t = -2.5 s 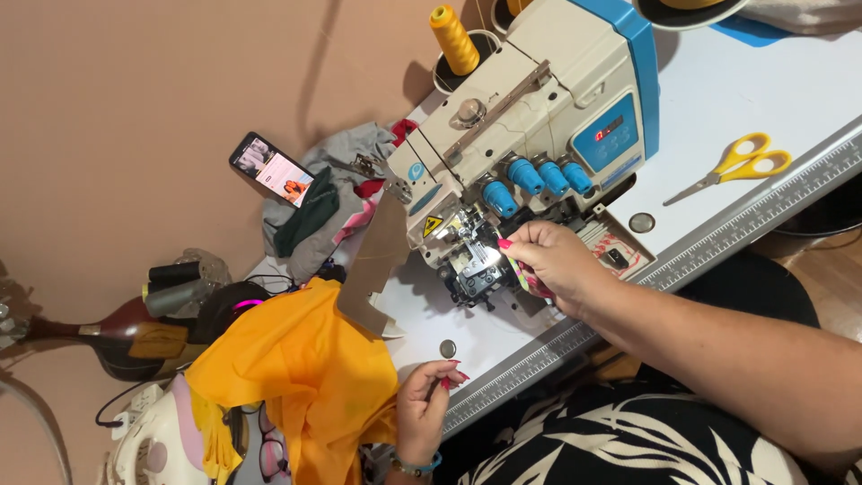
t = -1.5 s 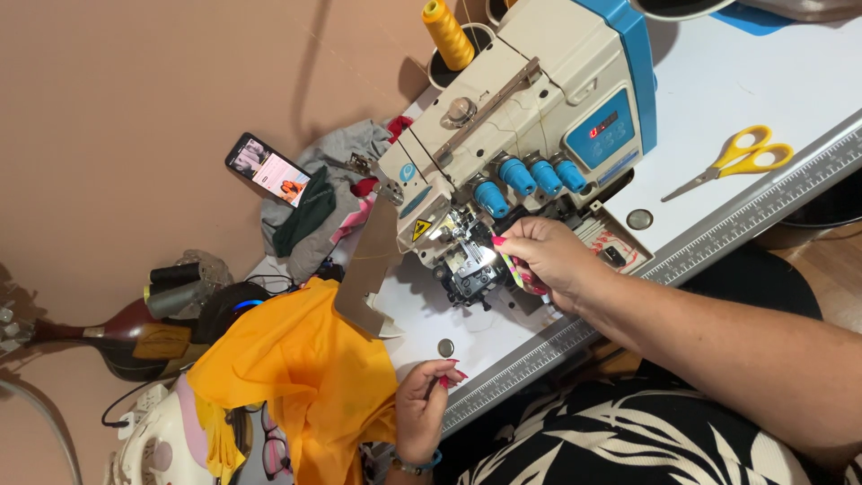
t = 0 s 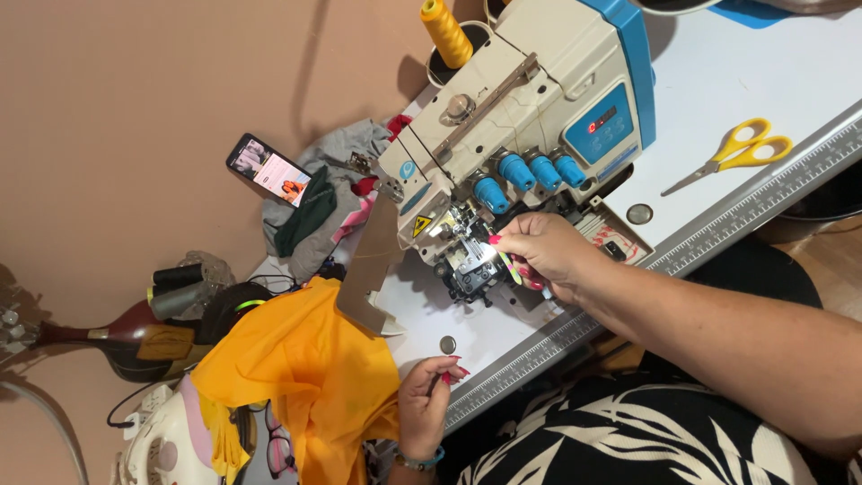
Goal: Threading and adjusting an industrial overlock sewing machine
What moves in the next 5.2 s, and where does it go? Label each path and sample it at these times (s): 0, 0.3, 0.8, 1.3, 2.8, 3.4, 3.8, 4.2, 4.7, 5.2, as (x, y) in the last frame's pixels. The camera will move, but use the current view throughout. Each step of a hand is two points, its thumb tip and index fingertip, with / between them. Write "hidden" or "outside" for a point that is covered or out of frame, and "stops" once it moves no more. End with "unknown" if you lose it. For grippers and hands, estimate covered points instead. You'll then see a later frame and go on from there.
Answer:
metal tweezers with pale green patterned handle: (505, 259) (505, 258) (506, 254) (510, 256) (509, 255) (525, 272) (524, 304) (563, 293) (541, 320) (549, 303)
thin yellow thread strand: hidden hidden hidden hidden hidden hidden (492, 295) (497, 303) (503, 307) (511, 317)
left hand: (446, 377)/(457, 362) (446, 377)/(456, 362) (446, 377)/(457, 362) (445, 379)/(457, 362) (443, 378)/(456, 363) (441, 376)/(452, 355) (475, 329)/(465, 307) (489, 324)/(470, 311) (504, 339)/(503, 336) (521, 338)/(518, 341)
right hand: (497, 247)/(501, 249) (497, 246)/(503, 249) (494, 244)/(499, 247) (495, 243)/(501, 249) (493, 246)/(498, 252) (519, 270)/(527, 281) (533, 311)/(530, 304) (556, 303)/(547, 297) (511, 341)/(502, 324) (534, 301)/(528, 308)

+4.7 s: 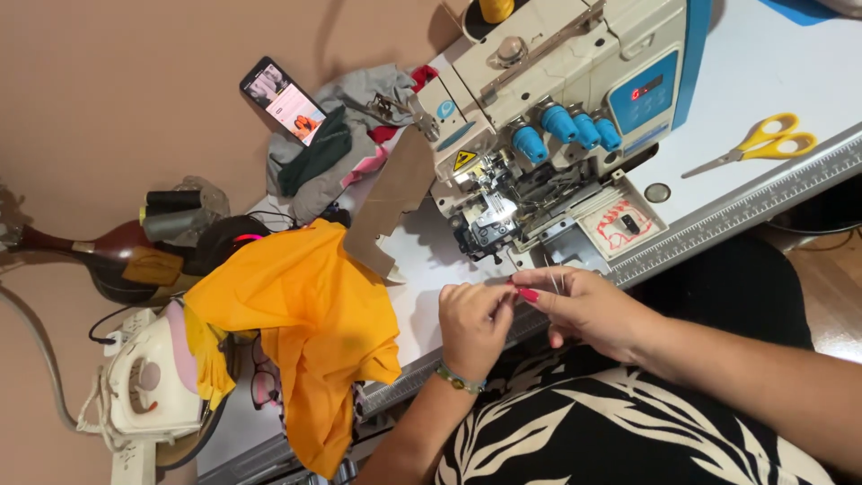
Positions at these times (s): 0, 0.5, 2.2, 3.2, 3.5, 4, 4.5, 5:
metal tweezers with pale green patterned handle: (555, 282) (570, 263) hidden (642, 255) (643, 243) (643, 239) (634, 239) (674, 179)
thin yellow thread strand: (516, 267) (526, 275) (561, 240) (598, 247) (601, 253) (580, 250) (591, 258) (579, 261)
left hand: (513, 297)/(513, 295) (533, 296)/(530, 298) (484, 320)/(486, 307) (600, 256)/(591, 258) (586, 269)/(598, 258) (547, 282)/(560, 258) (573, 266)/(590, 263) (566, 264)/(578, 266)
right hand: (524, 297)/(513, 282) (556, 259)/(547, 266) (672, 251)/(656, 257) (627, 254)/(612, 242) (626, 243)/(613, 237) (632, 244)/(611, 235) (622, 247)/(603, 243) (664, 201)/(645, 166)

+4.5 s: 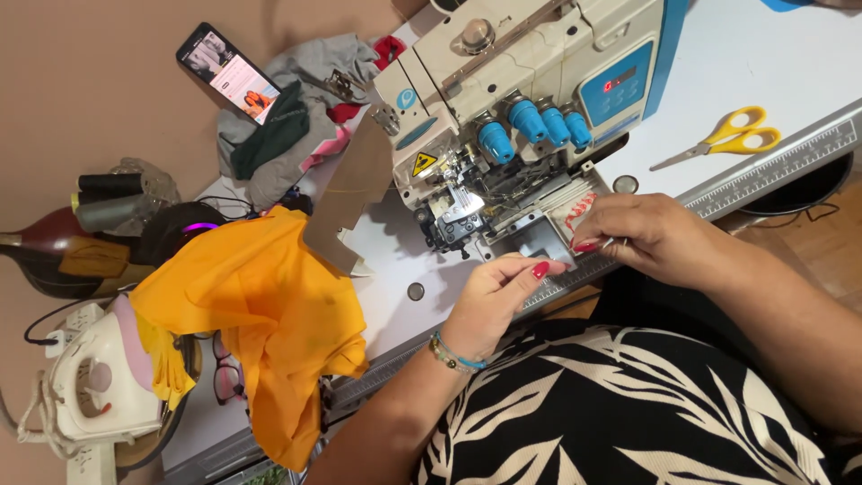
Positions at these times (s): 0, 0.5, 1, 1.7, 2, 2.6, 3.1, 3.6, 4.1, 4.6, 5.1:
metal tweezers with pale green patterned handle: (606, 242) (649, 179) (573, 276) (568, 275) (568, 275) (565, 276) (580, 260) (522, 223) (503, 217) (507, 211) (502, 218)
left hand: (545, 269)/(561, 265) (537, 265)/(549, 266) (540, 266)/(555, 262) (547, 268)/(555, 260) (546, 269)/(555, 261) (545, 265)/(557, 261) (481, 283)/(482, 304) (459, 302)/(465, 325) (461, 298)/(465, 321) stops
right hand: (595, 251)/(576, 244) (638, 202)/(620, 163) (589, 290)/(569, 291) (576, 286)/(566, 296) (575, 285)/(570, 303) (576, 286)/(570, 302) (577, 249)/(566, 258) (523, 213)/(511, 214) (498, 203)/(487, 207) (502, 202)/(490, 198) (498, 206)/(488, 200)

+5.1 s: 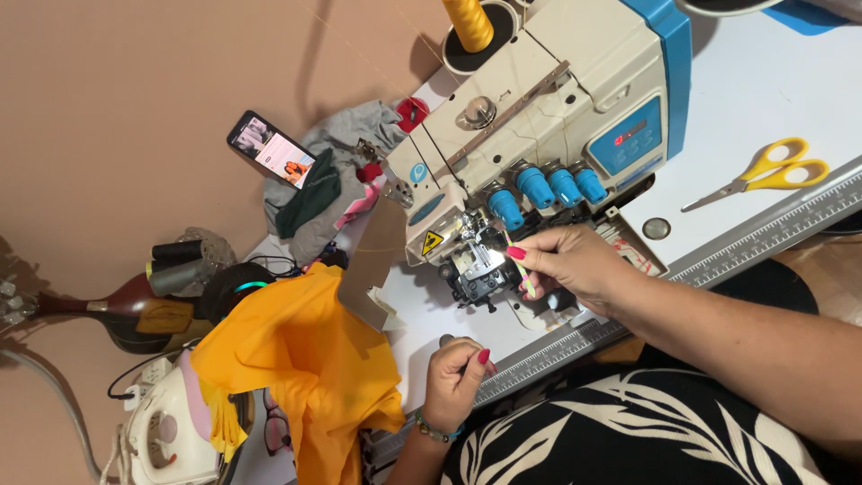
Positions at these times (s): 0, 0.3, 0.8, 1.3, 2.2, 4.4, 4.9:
metal tweezers with pale green patterned handle: (521, 269) (518, 269) (520, 269) (545, 293) (542, 296) hidden (679, 436)
left hand: (485, 350)/(492, 374) (485, 350)/(492, 373) (481, 350)/(489, 373) (522, 282)/(512, 266) (514, 290)/(504, 275) (524, 262)/(526, 270) (529, 255)/(543, 271)
right hand: (515, 258)/(506, 252) (510, 256)/(501, 252) (515, 260)/(508, 255) (540, 296)/(537, 298) (541, 298)/(542, 308) unknown

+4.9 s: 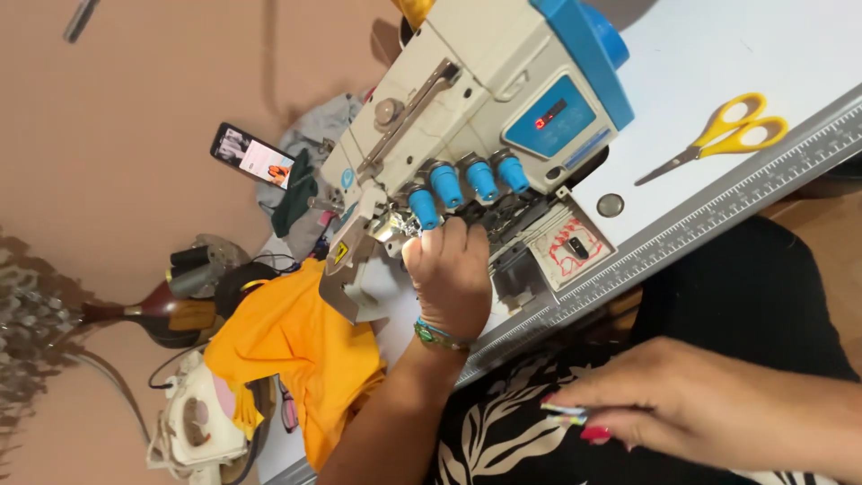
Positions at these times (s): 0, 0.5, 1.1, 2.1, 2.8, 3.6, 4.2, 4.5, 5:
metal tweezers with pale green patterned handle: (566, 414) (591, 361) (571, 306) (529, 315) (533, 300) (532, 300) (533, 298) (528, 282) (483, 255)
thin yellow thread strand: hidden hidden (482, 260) (511, 262) (510, 264) (511, 262) (510, 261) hidden hidden
left hand: (457, 241)/(473, 255) (448, 240)/(473, 247) (474, 270)/(477, 270) (505, 268)/(506, 263) (503, 269)/(512, 257) (501, 269)/(511, 256) (494, 270)/(512, 254) (477, 329)/(485, 315) (429, 351)/(436, 354)
right hand: (589, 433)/(543, 409) (616, 378)/(569, 353) (591, 319)/(563, 316) (519, 312)/(516, 315) (528, 295)/(526, 294) (524, 295)/(522, 293) (527, 292)/(524, 292) (523, 277)/(513, 276) (474, 248)/(474, 252)

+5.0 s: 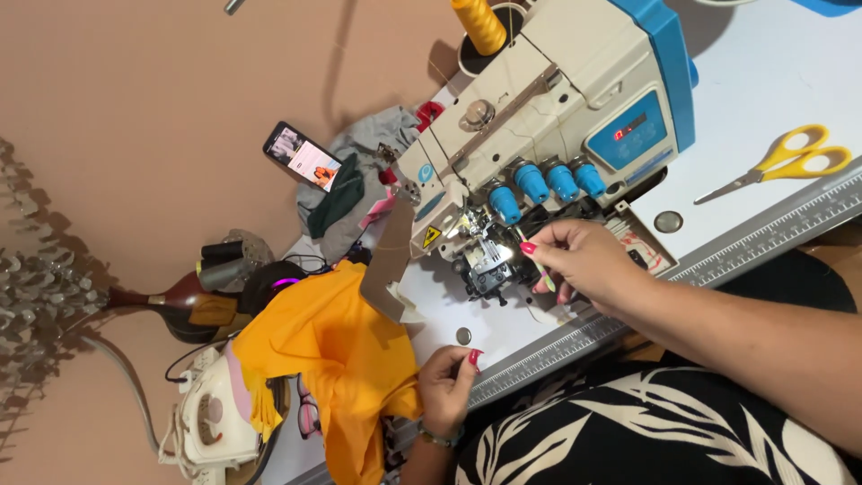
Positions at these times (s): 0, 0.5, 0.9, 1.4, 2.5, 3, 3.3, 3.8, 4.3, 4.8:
right hand: (530, 254)/(529, 258) (521, 247)/(520, 250) (517, 247)/(519, 251) stops

